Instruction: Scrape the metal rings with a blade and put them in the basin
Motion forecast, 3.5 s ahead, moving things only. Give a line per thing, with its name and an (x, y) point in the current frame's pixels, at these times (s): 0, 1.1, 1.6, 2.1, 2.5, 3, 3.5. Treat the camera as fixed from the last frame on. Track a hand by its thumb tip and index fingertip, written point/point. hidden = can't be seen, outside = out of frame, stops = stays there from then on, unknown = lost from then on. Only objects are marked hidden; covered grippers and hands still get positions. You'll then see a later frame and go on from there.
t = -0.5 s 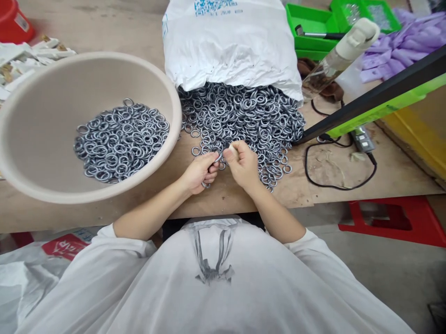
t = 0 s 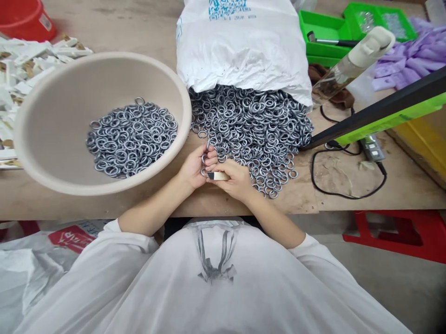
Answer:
small white-handled blade: (217, 175) (243, 155) (241, 155) (249, 152) (255, 152) (252, 154) (295, 158)
handful of metal rings: (206, 162) (226, 158) (224, 157) (205, 146) hidden hidden hidden
left hand: (209, 145)/(210, 150) (225, 155)/(229, 152) (235, 160)/(227, 161) (214, 149)/(211, 148) (190, 151)/(182, 127) (220, 173)/(214, 152) (213, 181)/(202, 154)
right hand: (210, 176)/(211, 172) (232, 152)/(231, 151) (230, 153)/(227, 151) (240, 148)/(233, 150) (247, 148)/(240, 150) (244, 153)/(237, 153) (289, 162)/(292, 151)

